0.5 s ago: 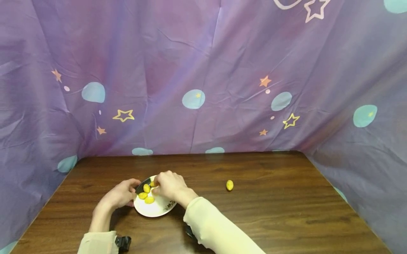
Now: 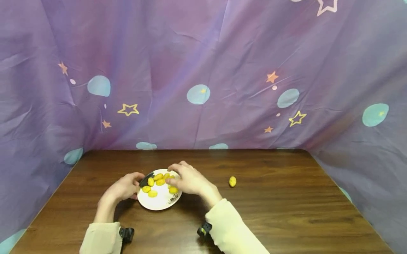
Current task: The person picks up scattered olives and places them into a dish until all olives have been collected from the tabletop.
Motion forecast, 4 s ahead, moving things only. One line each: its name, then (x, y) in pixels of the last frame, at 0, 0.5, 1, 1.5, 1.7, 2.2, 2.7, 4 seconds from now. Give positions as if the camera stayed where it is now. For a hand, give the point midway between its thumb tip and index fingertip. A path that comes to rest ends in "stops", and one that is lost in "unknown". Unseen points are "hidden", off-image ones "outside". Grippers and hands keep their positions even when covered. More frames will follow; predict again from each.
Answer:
yellow olive: (233, 181) (233, 181) (233, 181) (232, 180) (231, 180) (229, 182) (225, 183) (202, 180)
right hand: (174, 174) (215, 164) (240, 170) (238, 178) (236, 179) (234, 181) (230, 184) (208, 181)

